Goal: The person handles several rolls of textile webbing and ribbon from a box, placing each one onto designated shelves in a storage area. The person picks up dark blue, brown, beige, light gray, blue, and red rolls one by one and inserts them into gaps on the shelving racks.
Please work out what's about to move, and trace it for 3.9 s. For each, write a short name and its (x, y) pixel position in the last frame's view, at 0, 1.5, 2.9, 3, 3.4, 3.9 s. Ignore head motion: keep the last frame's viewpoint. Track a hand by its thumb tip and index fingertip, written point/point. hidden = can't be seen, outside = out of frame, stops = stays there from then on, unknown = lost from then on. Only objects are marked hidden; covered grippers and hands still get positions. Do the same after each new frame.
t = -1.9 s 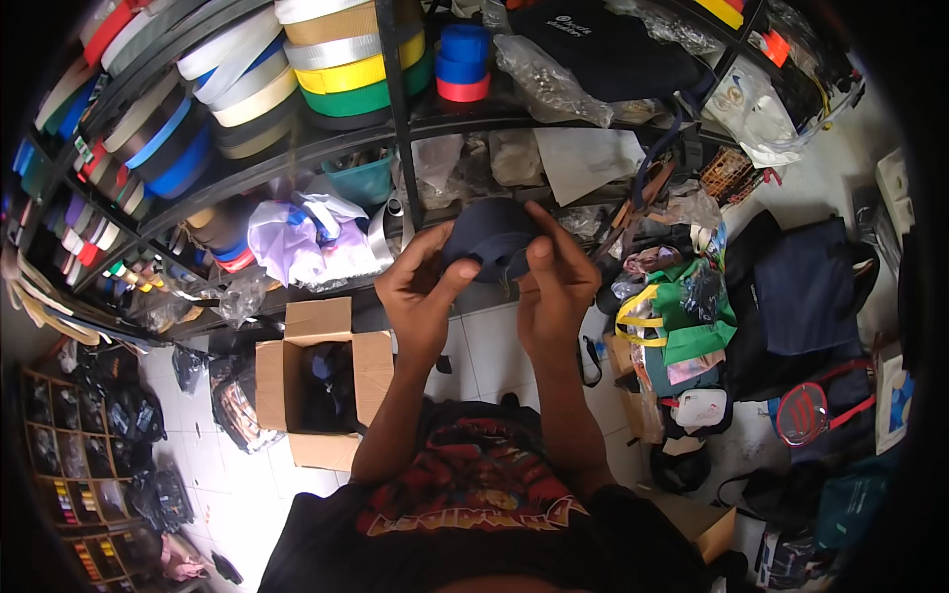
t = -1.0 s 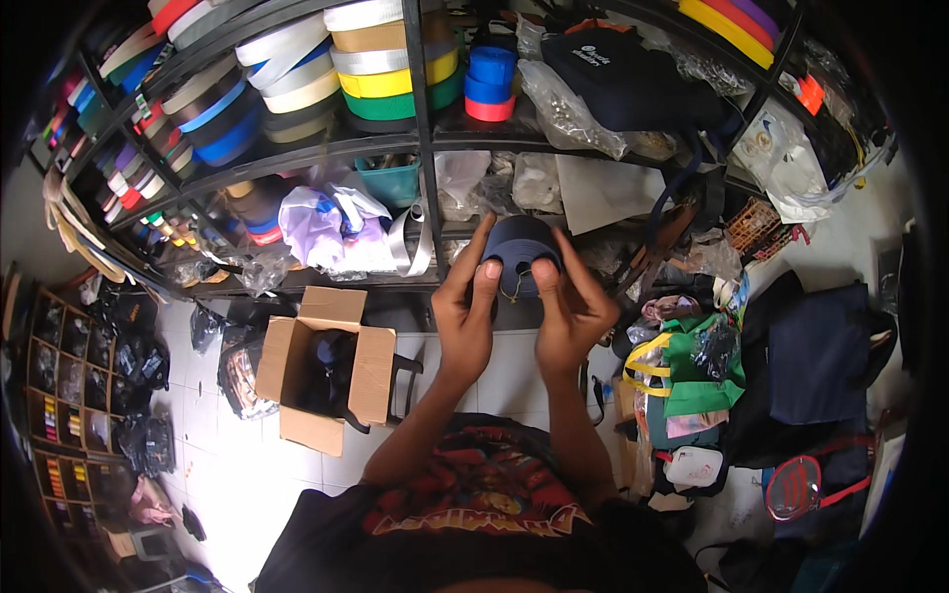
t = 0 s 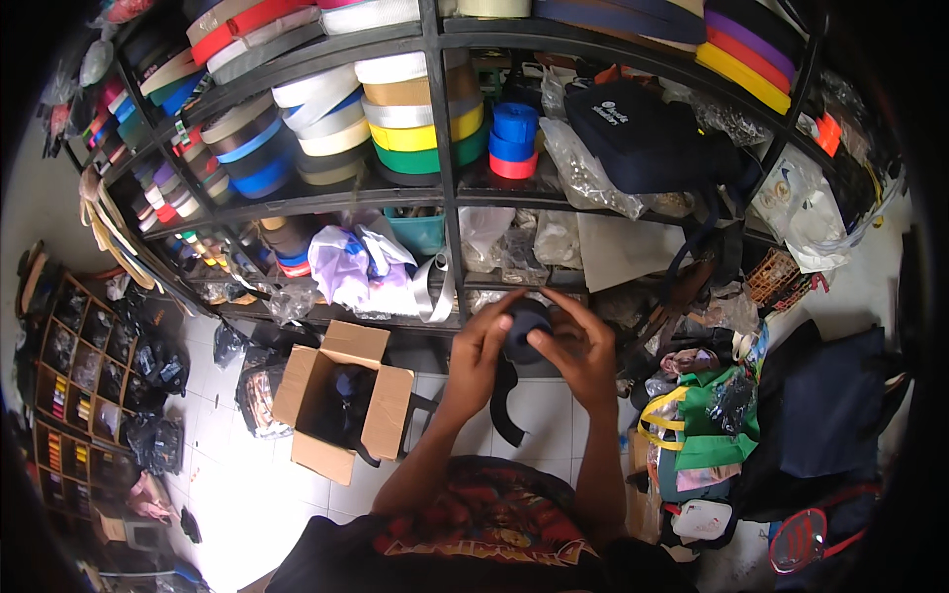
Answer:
dark blue webbing roll: (525, 331) (559, 329) (513, 333) (520, 337) (527, 331) (495, 323)
left hand: (505, 316)/(517, 293) (546, 318)/(553, 295) (495, 320)/(496, 299) (507, 326)/(510, 305) (515, 323)/(512, 297) (482, 317)/(485, 306)
right hand: (534, 337)/(548, 295) (570, 326)/(580, 302) (526, 334)/(536, 310) (532, 336)/(541, 310) (546, 326)/(549, 312) (507, 317)/(518, 301)

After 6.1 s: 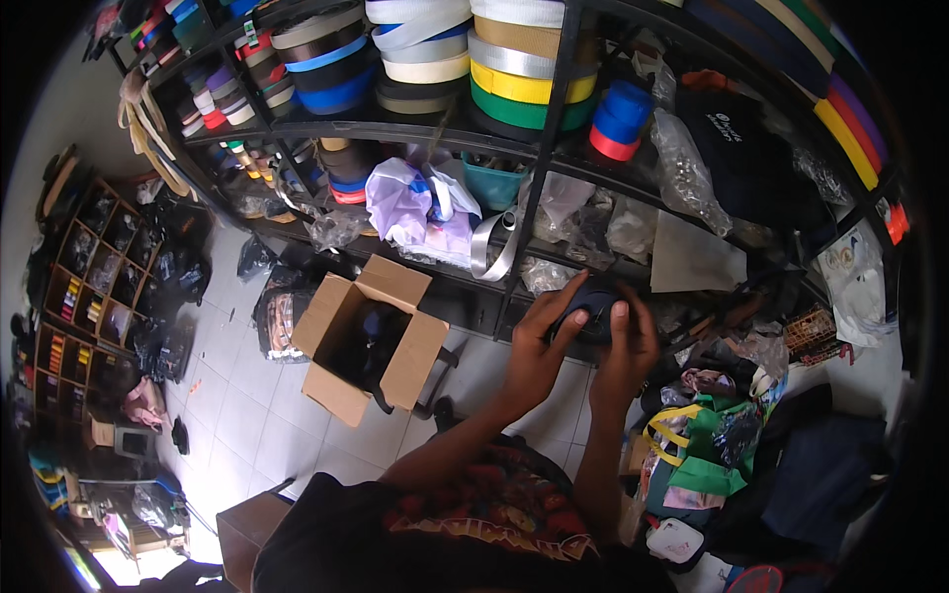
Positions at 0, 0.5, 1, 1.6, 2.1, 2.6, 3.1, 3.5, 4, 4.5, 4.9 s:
dark blue webbing roll: (593, 310) (590, 305) (579, 294) (558, 274) (588, 252) (638, 164) (636, 84) (630, 82) (638, 81) stops
left hand: (577, 310)/(578, 276) (569, 303)/(571, 267) (561, 296)/(561, 265) (537, 273)/(545, 244) (560, 269)/(565, 231) (619, 193)/(606, 139) (628, 97)/(607, 70) (627, 98)/(602, 66) (629, 106)/(602, 73) (491, 276)/(491, 278) (371, 364)/(368, 359)
right hand: (616, 304)/(619, 286) (614, 306)/(616, 288) (601, 302)/(603, 289) (579, 275)/(588, 264) (611, 254)/(607, 246) (634, 193)/(664, 165) (638, 92)/(655, 89) (635, 89)/(649, 81) (641, 94)/(672, 81) (610, 245)/(610, 239) (520, 367)/(518, 362)

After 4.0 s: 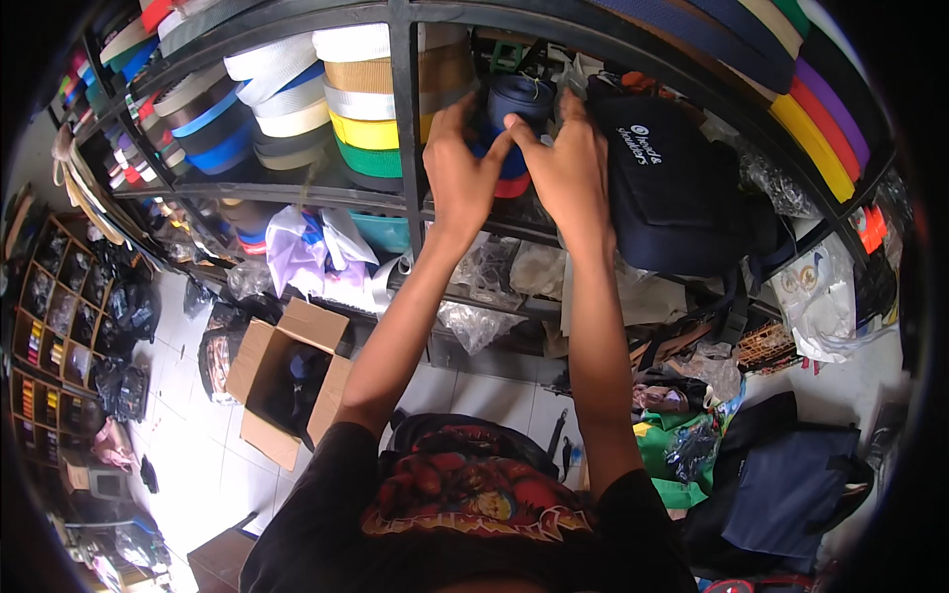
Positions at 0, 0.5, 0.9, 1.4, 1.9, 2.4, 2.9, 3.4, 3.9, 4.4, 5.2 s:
left hand: (509, 134)/(475, 99) (380, 334)/(383, 335) (299, 409)/(297, 404) (299, 395)/(291, 383) (306, 386)/(295, 378) (308, 369)/(301, 373) (313, 378)/(294, 369) (305, 390)/(289, 381) (305, 382)/(300, 376) (291, 364)/(293, 367) (305, 377)/(309, 368)
right hand: (521, 119)/(569, 93) (473, 316)/(472, 311) (429, 416)/(429, 411) (427, 463)/(432, 459) (431, 474)/(436, 472) (428, 475)/(434, 473) (424, 472)/(430, 470) (421, 469)/(425, 467) (422, 469)/(425, 466) (424, 472)/(428, 471) (302, 382)/(312, 359)

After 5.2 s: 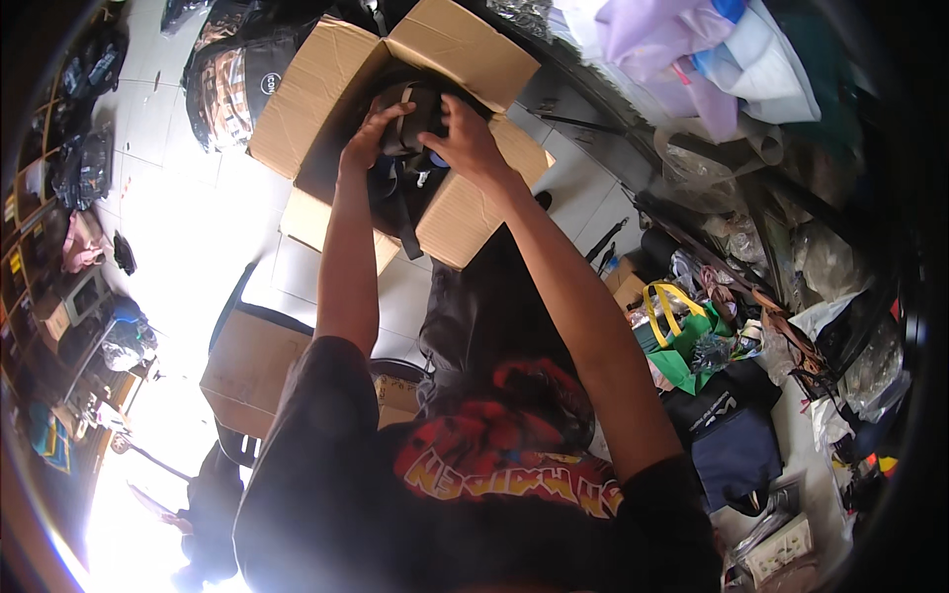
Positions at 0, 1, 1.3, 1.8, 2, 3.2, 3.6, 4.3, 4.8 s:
brown webbing roll: (414, 120) (440, 159) (469, 179) (577, 263) (617, 298) (683, 267) (757, 347) (813, 435) (799, 416)
left hand: (400, 119)/(400, 99) (412, 125)/(400, 107) (417, 140)/(385, 112) (528, 197)/(587, 160) (573, 233)/(637, 226) (640, 214)/(666, 174) (728, 274)/(772, 197) (829, 446)/(874, 415) (798, 448)/(837, 395)
right hand: (413, 140)/(435, 101) (448, 160)/(451, 131) (492, 191)/(485, 139) (595, 296)/(596, 224) (627, 328)/(640, 262) (691, 269)/(743, 229) (776, 365)/(850, 339) (844, 458)/(872, 410) (799, 447)/(815, 403)

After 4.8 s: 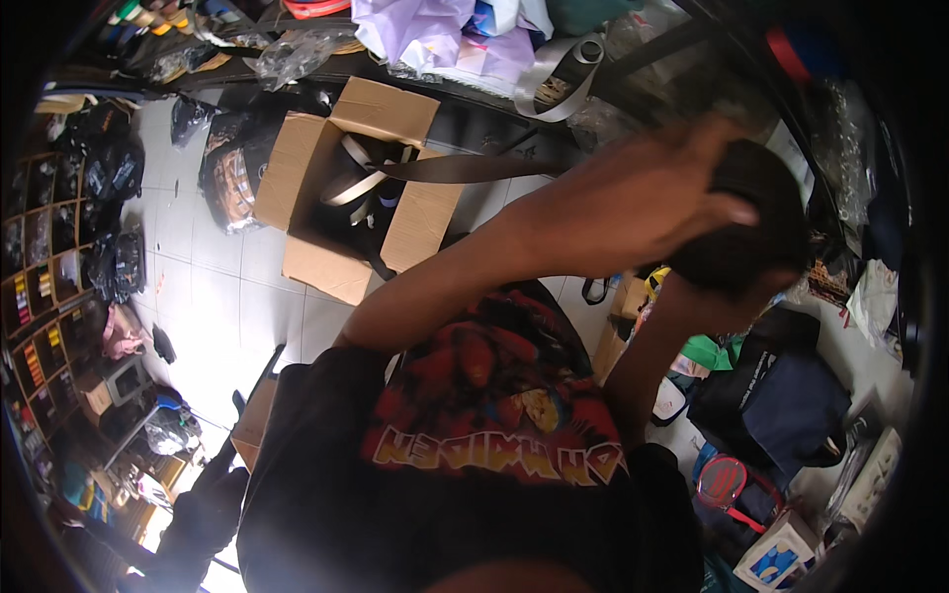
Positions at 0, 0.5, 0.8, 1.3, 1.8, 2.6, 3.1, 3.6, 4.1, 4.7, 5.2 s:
brown webbing roll: (738, 219) (644, 258) (671, 275) (699, 320) (745, 333) (710, 307) (731, 326) (745, 293) (752, 291) (757, 277) (765, 288)
left hand: (734, 224)/(732, 142) (639, 237)/(625, 214) (668, 253)/(654, 222) (699, 318)/(708, 269) (753, 340)/(765, 289) (721, 285)/(712, 261) (738, 305)/(752, 278) (746, 273)/(763, 243) (757, 282)/(773, 239) (774, 245)/(765, 217) (766, 258)/(759, 218)
right hand: (778, 265)/(782, 226) (679, 247)/(686, 229) (711, 289)/(708, 269) (725, 328)/(735, 286) (774, 363)/(776, 326) (744, 310)/(743, 293) (751, 327)/(757, 304) (764, 310)/(766, 291) (769, 302)/(768, 280) (792, 283)/(794, 260) (793, 320)/(792, 292)

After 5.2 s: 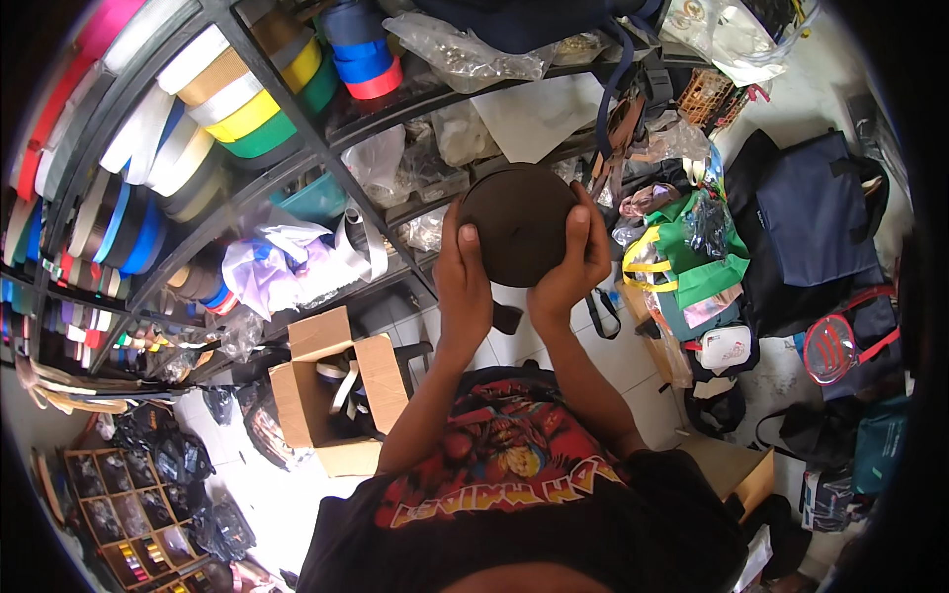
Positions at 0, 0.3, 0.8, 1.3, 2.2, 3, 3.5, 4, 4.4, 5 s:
brown webbing roll: (519, 225) (502, 241) (480, 225) (493, 237) (496, 223) (504, 227) (492, 242) (483, 243) (490, 225) (470, 219)
left hand: (463, 223)/(463, 197) (444, 212)/(458, 191) (424, 229)/(440, 220) (432, 216)/(457, 206) (441, 209)/(451, 191) (453, 220)/(472, 227) (435, 219)/(458, 224) (421, 224)/(453, 227) (436, 229)/(451, 223) (418, 218)/(419, 201)
right hand: (577, 204)/(570, 184) (528, 189)/(515, 175) (531, 194)/(525, 179) (522, 188)/(516, 176) (535, 179)/(530, 167) (539, 193)/(534, 178) (521, 200)/(514, 187) (518, 194)/(506, 186) (529, 191)/(524, 179) (514, 187)/(510, 170)

